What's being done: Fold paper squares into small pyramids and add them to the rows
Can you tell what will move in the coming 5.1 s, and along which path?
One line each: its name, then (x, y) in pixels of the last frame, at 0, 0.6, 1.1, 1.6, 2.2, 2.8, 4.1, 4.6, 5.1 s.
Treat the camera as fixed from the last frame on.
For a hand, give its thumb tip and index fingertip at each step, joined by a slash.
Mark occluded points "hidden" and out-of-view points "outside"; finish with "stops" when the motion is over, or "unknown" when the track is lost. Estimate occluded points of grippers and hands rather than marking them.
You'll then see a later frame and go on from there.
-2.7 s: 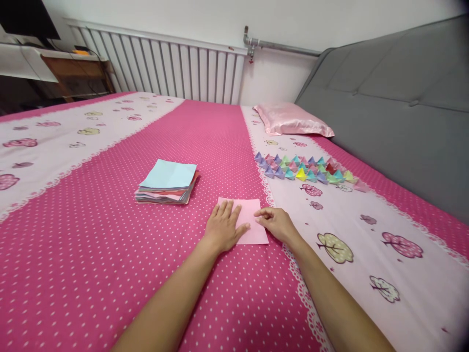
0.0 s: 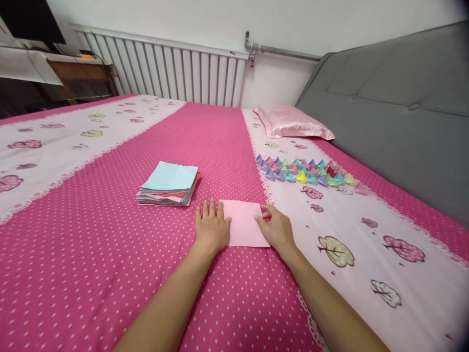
pink paper square: (243, 223) (243, 224) (243, 224) (244, 224) (244, 221) (244, 218) (245, 218) (248, 204) (247, 205)
right hand: (259, 216)/(260, 206) (261, 220)/(258, 212) (262, 221)/(256, 214) (258, 221)/(257, 212) (258, 218)/(254, 205) (261, 219)/(255, 205) (255, 224)/(251, 216) (256, 213)/(253, 211) (255, 213)/(260, 204)

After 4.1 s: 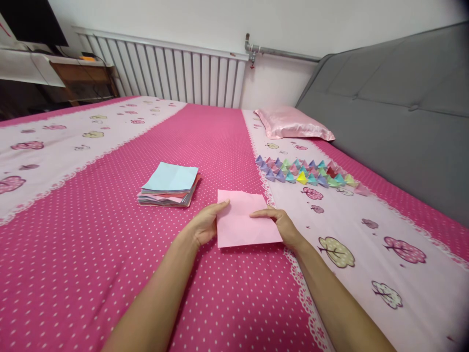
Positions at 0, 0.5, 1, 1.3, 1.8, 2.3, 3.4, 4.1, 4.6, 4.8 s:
pink paper square: (245, 219) (248, 205) (247, 206) (246, 204) (261, 207) (257, 208) (258, 206) (246, 208) (243, 207) (252, 222)
left hand: (231, 202)/(240, 204) (226, 195)/(240, 198) (240, 210)/(242, 207) (238, 210)/(240, 206) (252, 215)/(254, 210) (250, 217)/(251, 215) (244, 211)/(251, 214) (239, 206)/(250, 208) (251, 216)/(256, 220) (255, 225)/(256, 230)
right hand: (255, 225)/(251, 217) (256, 214)/(253, 212) (255, 213)/(260, 205) (260, 209)/(270, 194) (256, 210)/(252, 203) (272, 200)/(269, 196) (259, 209)/(256, 203) (256, 218)/(250, 196) (251, 217)/(252, 194) (254, 214)/(261, 192)

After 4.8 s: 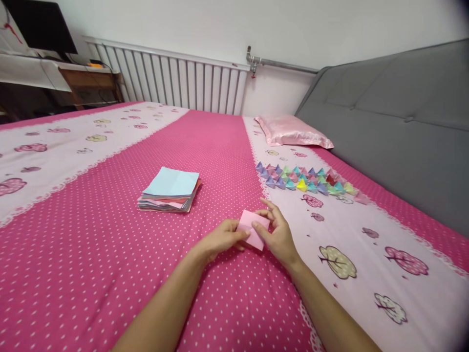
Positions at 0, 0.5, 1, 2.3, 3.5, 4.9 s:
pink paper square: (253, 229) (252, 223) (252, 229) (251, 215) (254, 217) (259, 233)
left hand: (256, 232)/(257, 238) (249, 218)/(242, 224) (248, 216)/(247, 217) (247, 213)/(245, 216) (248, 218)/(251, 216) (265, 249)/(258, 252)
right hand: (255, 221)/(262, 198) (255, 219)/(253, 216) (256, 218)/(251, 222) (263, 212)/(260, 223) (261, 217)/(257, 215) (265, 213)/(258, 215)

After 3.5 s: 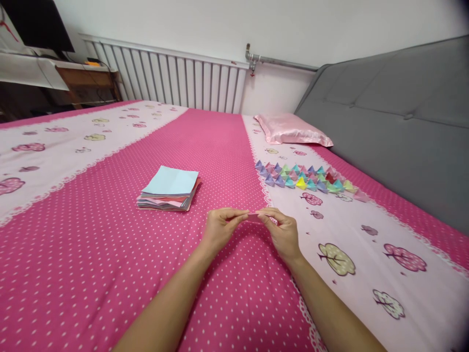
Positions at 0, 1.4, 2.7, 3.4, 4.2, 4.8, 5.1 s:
pink paper square: (253, 215) (258, 231) (258, 234) (258, 237) (247, 211) (242, 206) (240, 203)
left hand: (248, 216)/(251, 215) (264, 248)/(257, 251) (251, 220)/(267, 238) (252, 223)/(267, 238) (239, 211)/(249, 210) stops
right hand: (260, 216)/(256, 214) (265, 211)/(257, 213) (276, 209)/(265, 205) (273, 211)/(260, 210) (249, 228)/(253, 215) (251, 224)/(247, 217) (252, 221)/(248, 216)

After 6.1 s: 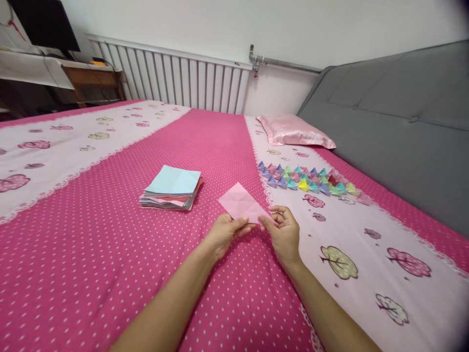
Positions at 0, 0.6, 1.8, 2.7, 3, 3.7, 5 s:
pink paper square: (243, 204) (244, 202) (252, 203) (253, 219) (252, 217) (248, 207) (252, 211)
left hand: (251, 218)/(254, 214) (249, 215)/(252, 220) (248, 217)/(252, 215) (245, 217)/(250, 207) (242, 220)/(248, 203) (252, 226)/(254, 205) (260, 224)/(258, 228)
right hand: (261, 216)/(270, 211) (268, 211)/(272, 209) (265, 213)/(263, 211) (264, 219)/(264, 201) (265, 221)/(259, 210) (258, 221)/(254, 220) (259, 217)/(259, 222)

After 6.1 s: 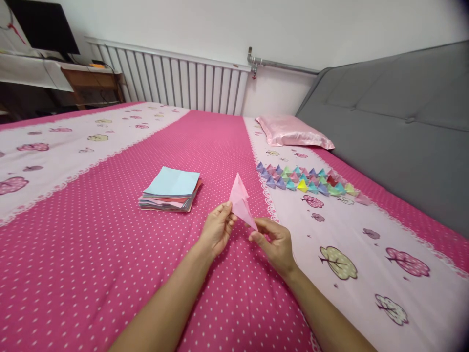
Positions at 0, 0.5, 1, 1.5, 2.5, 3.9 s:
pink paper square: (240, 202) (258, 223) (260, 230) (257, 227) (259, 231) (250, 226)
left hand: (234, 202)/(234, 207) (249, 212)/(247, 222) (253, 216)/(251, 224) (251, 213)/(251, 216) (254, 232)/(261, 209) (251, 216)/(248, 220)
right hand: (252, 232)/(248, 222) (277, 213)/(267, 213) (273, 213)/(269, 219) (256, 223)/(260, 209) (261, 223)/(257, 213) (256, 221)/(258, 211)

